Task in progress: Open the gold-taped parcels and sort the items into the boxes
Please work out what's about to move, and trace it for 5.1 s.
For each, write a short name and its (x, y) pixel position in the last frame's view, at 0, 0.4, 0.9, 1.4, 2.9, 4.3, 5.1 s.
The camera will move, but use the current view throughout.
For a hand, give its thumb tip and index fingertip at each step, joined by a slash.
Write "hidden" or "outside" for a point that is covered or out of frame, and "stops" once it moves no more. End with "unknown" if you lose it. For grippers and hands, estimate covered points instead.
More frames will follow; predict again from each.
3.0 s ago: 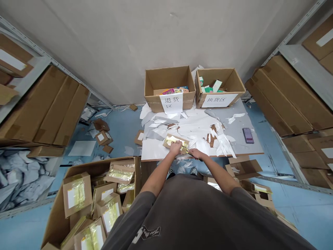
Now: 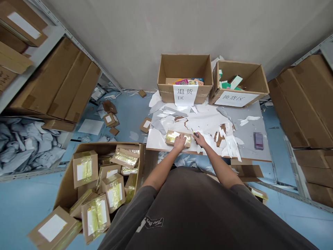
yellow and black utility knife: (194, 139) (193, 141) (194, 148) (195, 145) (195, 146) (191, 142) (187, 143)
left hand: (185, 147)/(186, 139) (183, 147)/(185, 137) (184, 147)/(185, 136) (183, 142)/(182, 130) (185, 140)/(184, 134) (180, 141)/(177, 133) (177, 140)/(176, 138)

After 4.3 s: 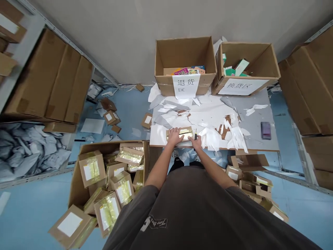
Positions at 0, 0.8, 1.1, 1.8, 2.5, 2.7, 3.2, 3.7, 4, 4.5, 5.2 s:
small gold-taped cardboard parcel: (180, 135) (184, 130) (184, 130) (183, 126) (183, 127) (183, 127) (183, 127) (184, 127) (184, 127) (185, 128) (184, 132)
yellow and black utility knife: (196, 137) (192, 138) (192, 138) (193, 137) (184, 119) (182, 120) (189, 127) (197, 135) (201, 140) (198, 129) (199, 134)
left hand: (183, 136)/(180, 128) (181, 135)/(180, 133) (179, 135)/(180, 135) (177, 132)/(174, 127) (182, 136)/(180, 122) (182, 136)/(179, 122) (182, 136)/(179, 122) (184, 135)/(179, 121) (184, 137)/(178, 123) (184, 136)/(189, 134) (187, 140)/(189, 131)
right hand: (190, 135)/(195, 135) (188, 137)/(186, 131) unknown

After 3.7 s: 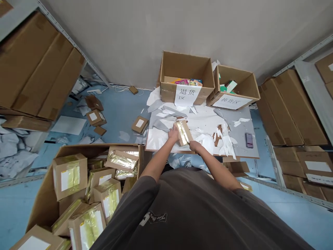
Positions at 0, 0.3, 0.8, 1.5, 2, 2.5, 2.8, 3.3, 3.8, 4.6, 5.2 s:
yellow and black utility knife: (195, 141) (199, 146) (195, 136) (197, 140) (196, 141) (197, 142) (197, 142) (200, 148) (198, 145) (213, 144) (193, 127)
left hand: (183, 140)/(178, 127) (183, 143)/(177, 129) (183, 141)/(188, 140) (186, 145)/(187, 137) (185, 146)/(187, 136) (185, 146)/(187, 136) (185, 146)/(187, 137) (188, 141)/(188, 133) (187, 138)/(186, 129) (187, 138)/(187, 132) (178, 144)/(176, 138)

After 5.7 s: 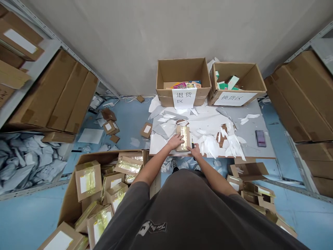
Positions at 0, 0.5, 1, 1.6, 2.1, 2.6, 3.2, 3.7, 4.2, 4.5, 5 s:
small gold-taped cardboard parcel: (183, 138) (180, 141) stops
yellow and black utility knife: (193, 145) (197, 137) (194, 142) (198, 147) (199, 147) (199, 150) (199, 151) (194, 148) (212, 147) (213, 151) (212, 146)
left hand: (179, 144)/(183, 143) (187, 148)/(186, 141) (186, 149)/(186, 140) (185, 150)/(186, 140) (185, 149)/(185, 142) (184, 150)/(185, 143) (185, 143)/(184, 133) (185, 142)/(184, 137) (185, 142)/(184, 137) (183, 142)/(181, 135) (183, 141)/(179, 135)
right hand: (188, 147)/(193, 145) (193, 137)/(196, 137) (194, 145)/(197, 144) (194, 146)/(198, 149) (195, 146)/(200, 148) (192, 148)/(196, 151) (198, 149)/(199, 154) (192, 149)/(194, 147) (211, 145)/(211, 146) (213, 143)/(214, 146) (201, 143)/(203, 142)

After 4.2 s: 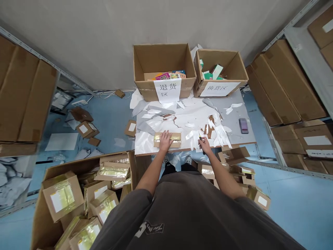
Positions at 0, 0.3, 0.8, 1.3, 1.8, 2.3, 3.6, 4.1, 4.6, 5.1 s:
small gold-taped cardboard parcel: (168, 140) (167, 140) (167, 139) (164, 136) (164, 136) (166, 137) (168, 133) (162, 136) (161, 137) (154, 135)
green and white product carton: hidden hidden hidden hidden (165, 136) (165, 136) (164, 133) (160, 133) (162, 134) (181, 132)
left hand: (174, 138)/(172, 133) (172, 138)/(169, 132) (172, 137)/(166, 131) (154, 140)/(151, 136) (155, 144)/(158, 140) (161, 145)/(159, 136) (163, 150)/(165, 150) (158, 152)/(160, 151) (157, 151)/(158, 150) (154, 153)/(152, 145)
right hand: (200, 138)/(200, 139) (202, 136)/(203, 138) (190, 137)/(192, 135) (167, 129)/(172, 123) (168, 138)/(171, 132) (173, 139)/(176, 142) (162, 137)/(160, 131) (155, 139)/(161, 127) (160, 136)/(165, 123) (180, 133)/(182, 126)

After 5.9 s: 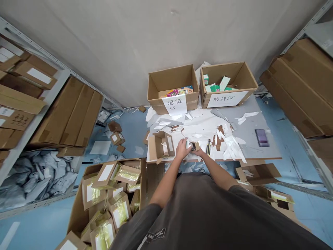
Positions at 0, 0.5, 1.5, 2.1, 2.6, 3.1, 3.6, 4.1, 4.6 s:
pale cylindrical bottle: hidden (190, 146) (191, 146) (191, 147) (188, 142) (191, 136) (190, 132) (189, 134) (188, 135)
left hand: (188, 147)/(187, 140) (187, 150)/(188, 140) (193, 153)/(190, 142) (193, 153)/(190, 143) (192, 152)/(189, 142) (191, 149)/(181, 130) (190, 147)/(183, 126) (191, 154)/(183, 129) (191, 157)/(181, 130)
right hand: (189, 151)/(189, 144) (189, 150)/(191, 144) (193, 144)/(194, 141) (194, 149)/(190, 145) (192, 148)/(188, 143) (196, 132)/(194, 117) (191, 147)/(189, 124) (190, 147)/(194, 126) (187, 150)/(193, 127)

